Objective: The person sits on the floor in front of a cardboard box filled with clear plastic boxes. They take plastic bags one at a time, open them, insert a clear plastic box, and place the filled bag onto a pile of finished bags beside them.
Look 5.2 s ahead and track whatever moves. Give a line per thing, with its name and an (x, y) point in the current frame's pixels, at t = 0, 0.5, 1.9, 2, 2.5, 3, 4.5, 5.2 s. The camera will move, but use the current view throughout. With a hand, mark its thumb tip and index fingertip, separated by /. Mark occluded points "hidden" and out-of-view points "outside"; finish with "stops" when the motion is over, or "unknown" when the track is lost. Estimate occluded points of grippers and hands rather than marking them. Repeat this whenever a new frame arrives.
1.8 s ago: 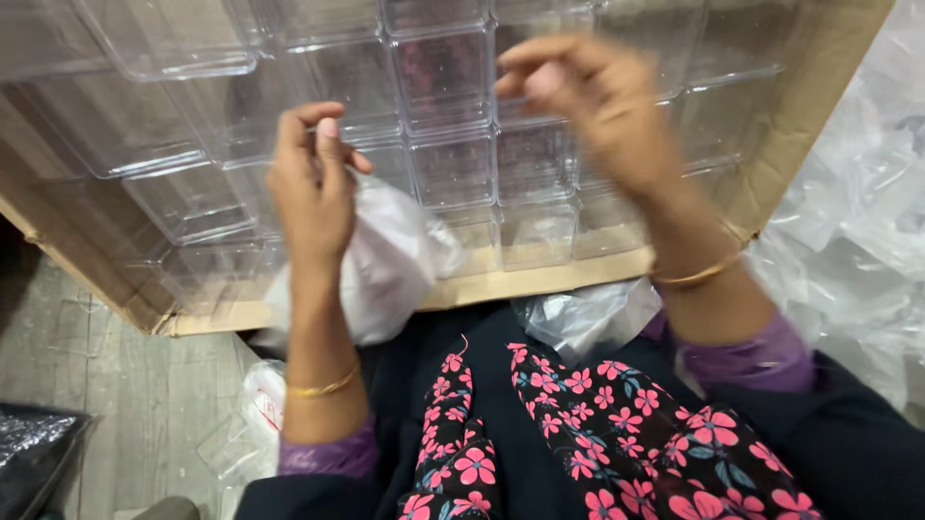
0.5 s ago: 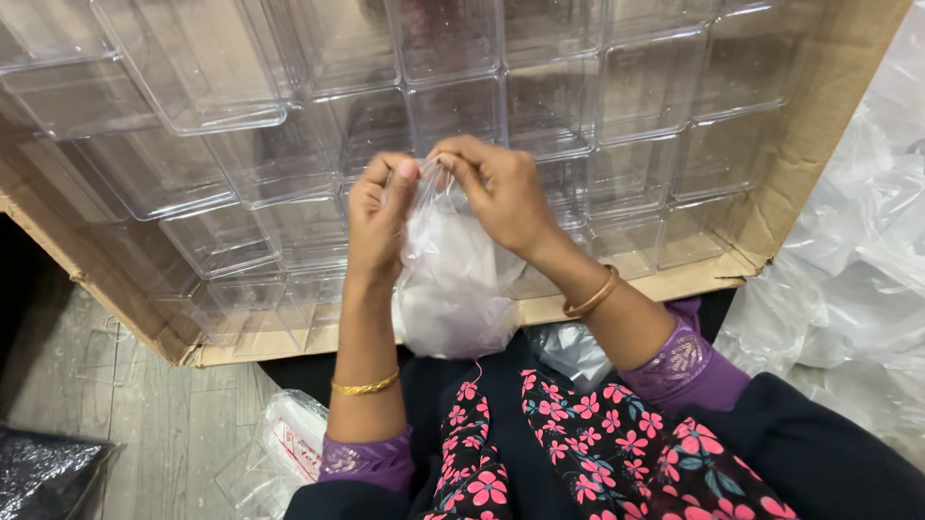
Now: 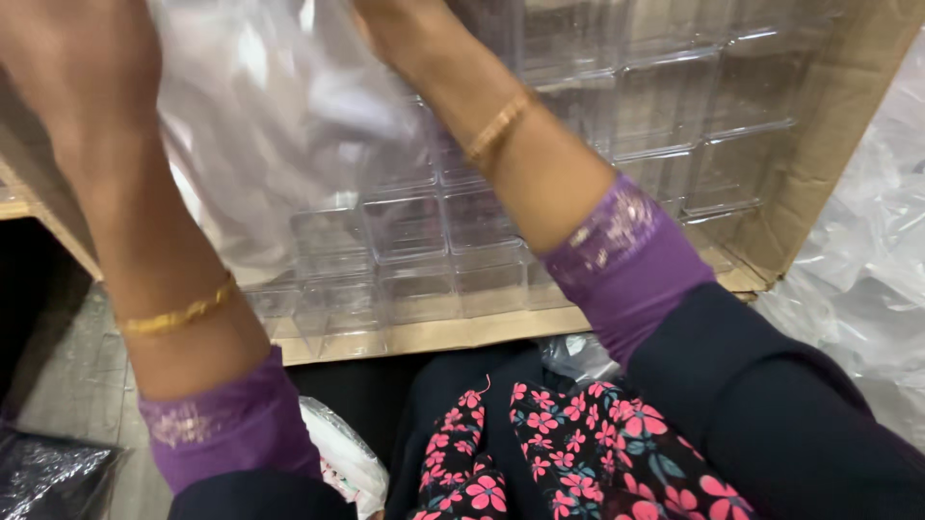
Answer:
bunch of plastic bags: (358, 258) (231, 206) (332, 267) (331, 269) (273, 312) (335, 241) (241, 255) (371, 251)
thin plastic bag: (386, 183) (302, 122) (280, 155) (238, 156) (333, 191) hidden hidden hidden
thin plastic bag: hidden hidden hidden hidden hidden hidden (281, 166) (414, 162)
clear plastic box: hidden hidden hidden hidden hidden (169, 52) (169, 52) (417, 117)

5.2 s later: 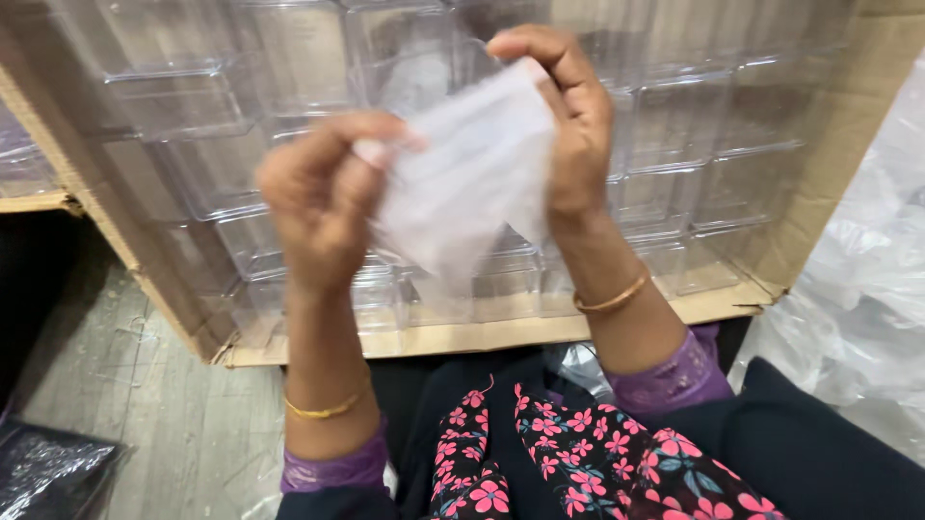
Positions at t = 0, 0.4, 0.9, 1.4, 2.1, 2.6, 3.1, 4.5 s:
bunch of plastic bags: (426, 246) (485, 322) (470, 233) (519, 253) (479, 257) (275, 235) (281, 213) (470, 262)
thin plastic bag: (462, 173) (507, 229) outside hidden hidden hidden hidden hidden
thin plastic bag: hidden hidden hidden hidden (489, 194) (308, 140) (258, 99) (907, 226)
clear plastic box: (470, 137) (510, 214) outside hidden hidden hidden hidden hidden
clear plastic box: (152, 29) (152, 29) (152, 29) (152, 29) (152, 29) (199, 42) (247, 56) (910, 230)
left hand: (369, 142)/(387, 129) (475, 81)/(459, 106) (448, 74)/(454, 80) (525, 81)/(534, 104) (463, 129)/(460, 125) (172, 57)/(163, 86) (93, 3)/(103, 17) (442, 111)/(446, 125)
right hand: (526, 72)/(499, 50) (533, 196)/(484, 213) outside (602, 205)/(628, 114) (510, 129)/(498, 117) outside/(302, 13) outside/(352, 16) outside

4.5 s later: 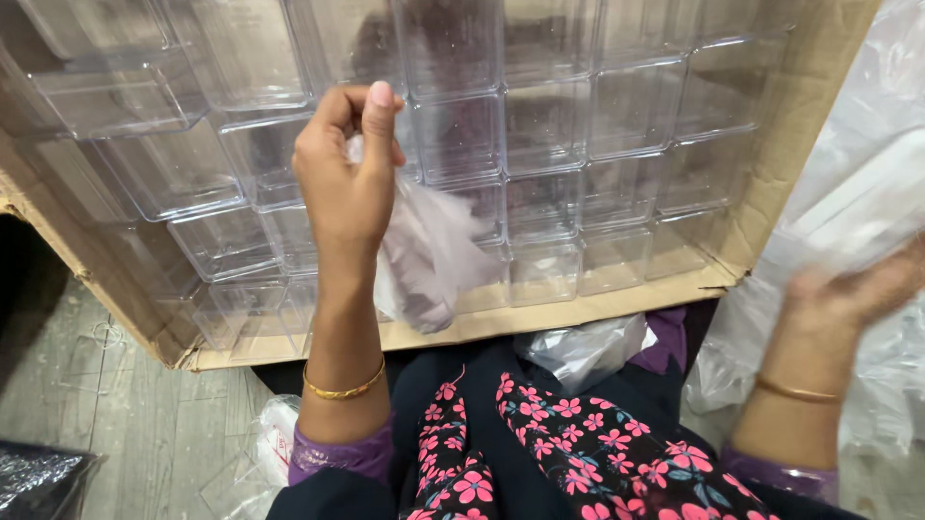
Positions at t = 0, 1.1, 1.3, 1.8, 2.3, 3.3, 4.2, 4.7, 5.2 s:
bunch of plastic bags: (426, 253) (478, 267) (506, 265) (482, 284) (314, 309) (315, 279) (467, 233) (555, 252) (522, 299)
thin plastic bag: hidden (490, 226) (492, 228) (474, 240) (313, 236) (359, 192) (891, 161) hidden hidden
clear plastic box: (116, 94) (116, 94) (116, 94) (116, 94) (116, 94) (332, 142) (892, 175) hidden hidden
left hand: (387, 92)/(393, 109) (483, 190)/(470, 139) (463, 178)/(464, 165) (445, 168)/(448, 183) (226, 183)/(222, 190) (254, 119)/(267, 121) (442, 104)/(443, 61) (549, 108)/(565, 96) (555, 142)/(555, 117)
right hand: outside/(905, 177) (497, 200)/(490, 196) (509, 191)/(512, 177) (497, 169)/(481, 160) (350, 131)/(344, 114) (391, 64)/(339, 49) outside (812, 129)/(886, 85) (590, 174)/(586, 151)

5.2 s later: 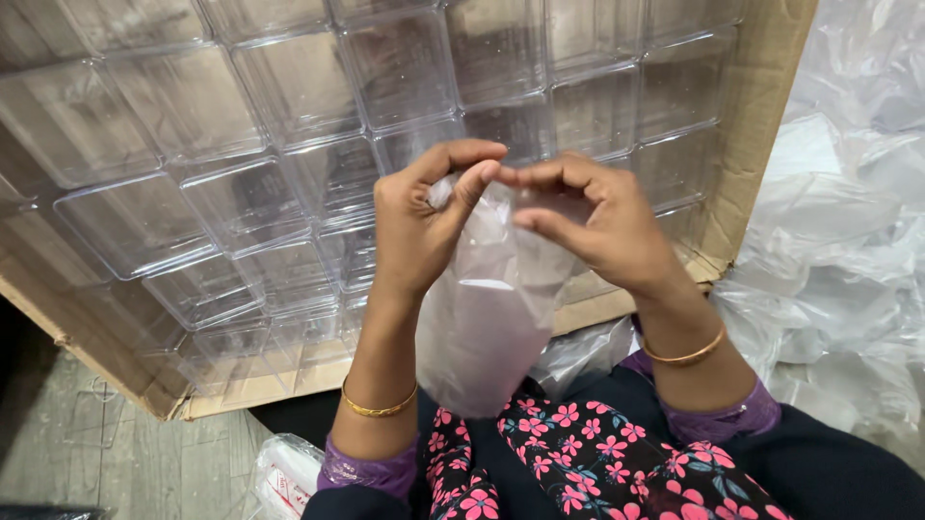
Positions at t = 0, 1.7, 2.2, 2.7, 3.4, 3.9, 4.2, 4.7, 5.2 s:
bunch of plastic bags: (477, 325) hidden (452, 176) (472, 223) (537, 225) (558, 247) (502, 258) (501, 257) (469, 261)
thin plastic bag: (499, 267) hidden (523, 63) (559, 127) (900, 154) hidden hidden hidden hidden
thin plastic bag: hidden hidden hidden hidden hidden hidden (562, 237) (542, 200) (524, 219)
clear plastic box: hidden hidden (531, 8) (556, 90) (903, 161) hidden hidden hidden hidden

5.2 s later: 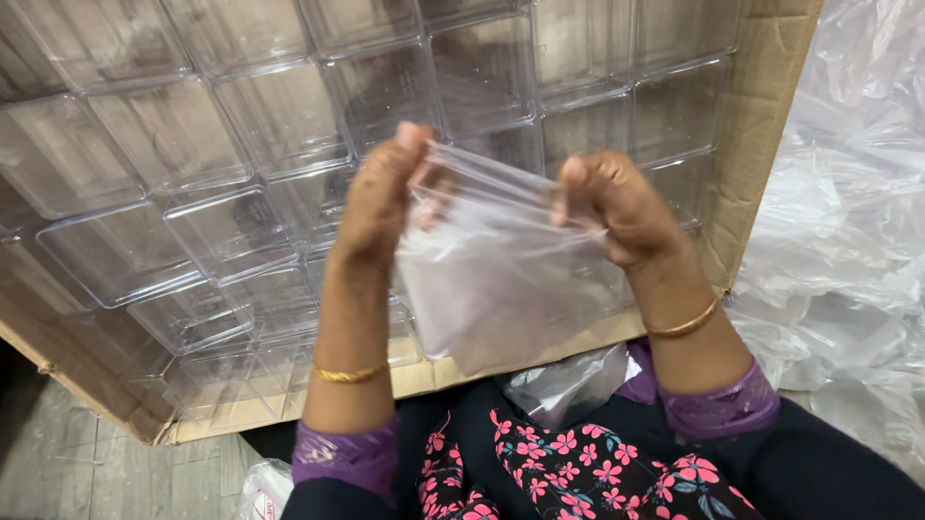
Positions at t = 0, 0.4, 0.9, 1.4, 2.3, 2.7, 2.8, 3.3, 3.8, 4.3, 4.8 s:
bunch of plastic bags: (448, 296) (429, 223) (449, 253) (452, 273) (494, 252) (518, 266) (507, 280) (488, 307) (450, 321) (469, 325) (496, 326)
thin plastic bag: (506, 253) (508, 103) (527, 166) (564, 236) hidden hidden hidden hidden hidden hidden hidden
thin plastic bag: hidden hidden hidden hidden hidden (537, 229) (540, 244) (534, 277) (513, 249) (554, 290) (566, 268)
clear plastic box: hidden (485, 66) (512, 138) (534, 191) hidden hidden hidden hidden hidden hidden hidden
clear plastic box: hidden hidden hidden hidden hidden hidden hidden hidden (496, 185) (555, 219) (576, 240)
left hand: (423, 141)/(430, 182) (422, 50)/(428, 28) (428, 105)/(442, 92) (472, 114)/(476, 107) (490, 97)/(508, 102) (539, 140)/(545, 124) (546, 173)/(545, 144) (483, 152)/(501, 182) (445, 174)/(448, 139) (486, 166)/(504, 154) (552, 116)/(545, 123)
right hand: (585, 151)/(565, 170) (540, 29)/outside (579, 85)/(569, 72) (544, 171)/(511, 155) (802, 152)/(859, 117) (555, 185)/(560, 166) (564, 183)/(565, 172) (574, 176)/(561, 192) (546, 147)/(527, 113) (625, 163)/(618, 146) (631, 183)/(574, 198)

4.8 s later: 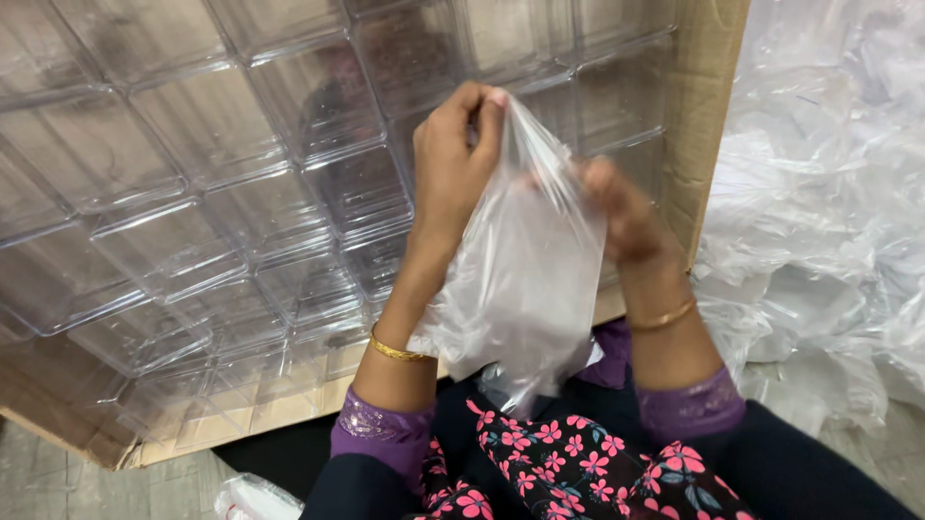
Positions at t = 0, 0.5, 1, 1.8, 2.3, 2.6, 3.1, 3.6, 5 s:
bunch of plastic bags: (462, 318) (510, 287) (531, 296) (530, 321) (466, 184) (458, 143) (487, 147) (481, 185) (474, 175)
thin plastic bag: (535, 253) (879, 108) (821, 145) (821, 145) (821, 145) (821, 145) (821, 145) (821, 145) hidden
thin plastic bag: hidden hidden hidden (558, 259) (554, 87) (488, 13) outside (603, 137) hidden
clear plastic box: (542, 224) (886, 115) (821, 145) (821, 145) (821, 145) (821, 145) (821, 145) (821, 145) hidden
clear plastic box: hidden hidden hidden hidden hidden hidden outside (556, 88) hidden
left hand: (501, 98)/(496, 106) (525, 123)/(530, 132) (547, 132)/(564, 145) (576, 176)/(573, 169) outside outside outside (499, 13)/(502, 11) (589, 181)/(589, 161)
right hand: (586, 162)/(532, 181) outside (666, 189)/(745, 130) (605, 162)/(599, 159) outside outside outside (584, 73)/(598, 44) (610, 184)/(607, 170)

